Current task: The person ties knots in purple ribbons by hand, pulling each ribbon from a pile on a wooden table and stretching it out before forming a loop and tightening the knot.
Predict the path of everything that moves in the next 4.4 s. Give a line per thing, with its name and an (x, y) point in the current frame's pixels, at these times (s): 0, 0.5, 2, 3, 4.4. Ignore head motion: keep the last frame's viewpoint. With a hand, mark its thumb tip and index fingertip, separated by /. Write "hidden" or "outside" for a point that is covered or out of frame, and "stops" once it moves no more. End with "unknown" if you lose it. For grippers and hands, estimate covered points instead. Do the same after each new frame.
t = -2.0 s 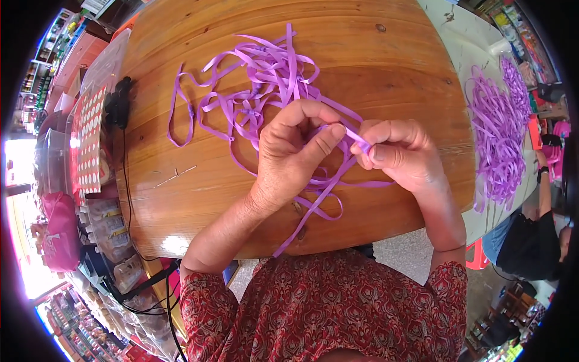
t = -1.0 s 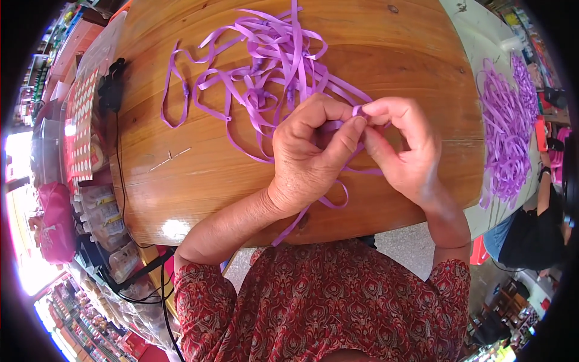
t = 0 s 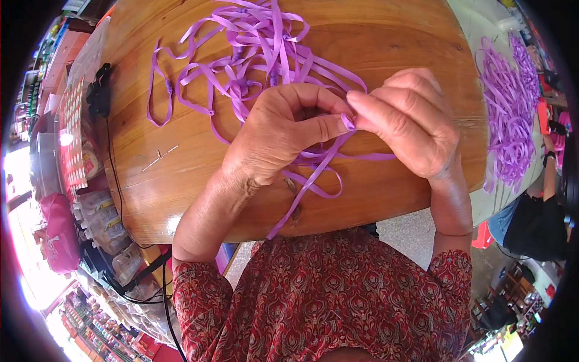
purple ribbon with clasp ends: (347, 123) (346, 104) (350, 113) (358, 110) (342, 99)
left hand: (347, 118)/(347, 113) (344, 107)/(344, 100) (349, 124)/(350, 113) (350, 120)/(350, 115) (326, 101)/(329, 100)
right hand: (365, 126)/(356, 96) (362, 115)/(367, 99) (364, 122)/(364, 107) (368, 117)/(371, 108) (369, 108)/(370, 89)

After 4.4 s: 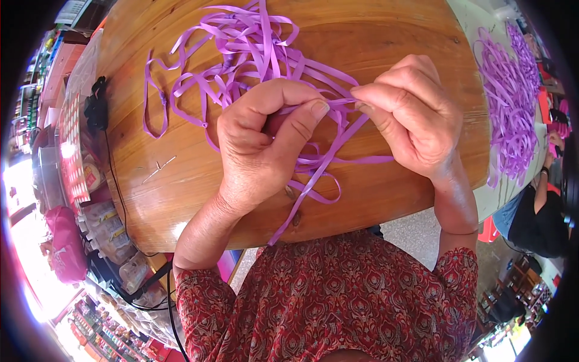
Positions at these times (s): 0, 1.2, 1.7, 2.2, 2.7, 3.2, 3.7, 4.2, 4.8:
purple ribbon with clasp ends: (333, 103) (265, 86) (293, 125) (304, 113) (254, 59) (231, 66) (212, 104) (299, 130) (343, 151)
left hand: (317, 106)/(319, 104) (235, 104)/(229, 90) (299, 132)/(302, 118) (255, 132)/(260, 122) (111, 160)/(110, 156) (86, 191)/(87, 182) (85, 168)/(78, 152) (210, 142)/(214, 117) (333, 159)/(345, 147)
right hand: (363, 110)/(363, 91) (525, 61)/(517, 45) (325, 152)/(310, 109) (374, 101)/(376, 95) (494, 47)/(497, 38) (507, 50)/(508, 41) (533, 70)/(527, 48) (448, 69)/(432, 47) (343, 169)/(335, 120)

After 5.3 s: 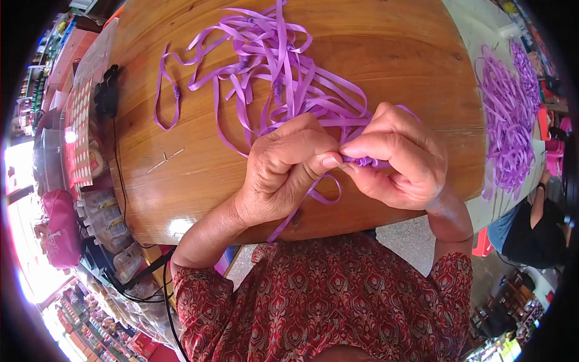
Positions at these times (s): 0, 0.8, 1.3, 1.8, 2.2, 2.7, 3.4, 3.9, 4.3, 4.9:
purple ribbon with clasp ends: (360, 161) (330, 139) (335, 139) (334, 142) (339, 149) (343, 148) (347, 132) (335, 150) (325, 123) (378, 125)
left hand: (341, 161)/(339, 158) (323, 147)/(326, 137) (329, 151)/(329, 139) (328, 150)/(327, 141) (323, 149)/(339, 142) (339, 131)/(345, 105) (332, 106)/(345, 90) (279, 64)/(289, 48) (127, 90)/(134, 43) (361, 129)/(370, 118)
right hand: (351, 157)/(350, 143) (346, 154)/(332, 121) (351, 148)/(355, 130) (348, 152)/(354, 138) (352, 138)/(351, 116) (351, 129)/(357, 109) (353, 132)/(356, 110) (400, 113)/(401, 91) (477, 108)/(474, 77) (384, 135)/(392, 115)

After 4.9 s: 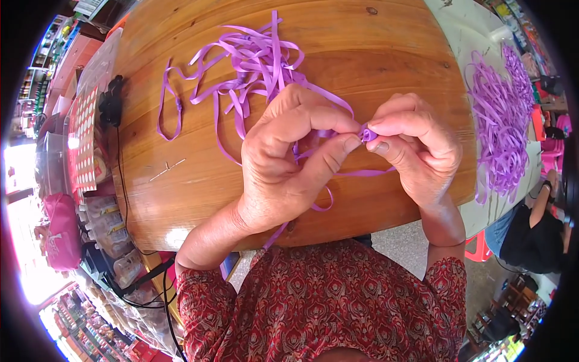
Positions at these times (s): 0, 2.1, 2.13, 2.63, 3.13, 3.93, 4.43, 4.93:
purple ribbon with clasp ends: (362, 136) (361, 137) (362, 137) (341, 146) (350, 127) (351, 132) (357, 141) (358, 150)
left hand: (347, 140)/(353, 129) (347, 153)/(354, 138) (348, 153)/(354, 138) (349, 150)/(353, 136) (339, 135)/(341, 110) (341, 135)/(343, 118) (348, 151)/(346, 136) (352, 159)/(346, 144)
right hand: (368, 144)/(373, 126) (364, 147)/(370, 130) (364, 147)/(370, 132) (366, 141)/(371, 129) (370, 141)/(375, 120) (366, 141)/(367, 129) (369, 146)/(371, 137) (367, 156)/(371, 146)

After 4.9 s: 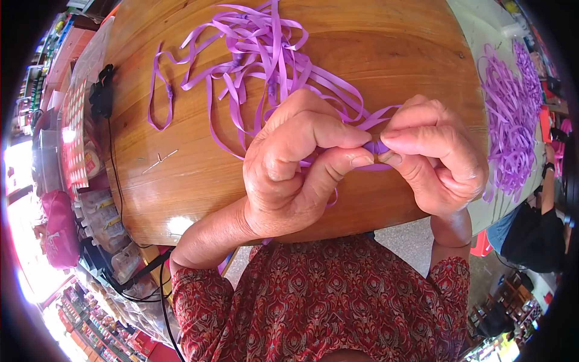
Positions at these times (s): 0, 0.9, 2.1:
purple ribbon with clasp ends: (374, 147) (377, 155) (370, 126)
left hand: (365, 155)/(360, 138) (374, 167)/(365, 151) (365, 141)/(363, 120)
right hand: (383, 153)/(390, 143) (385, 161)/(395, 149) (373, 154)/(375, 106)

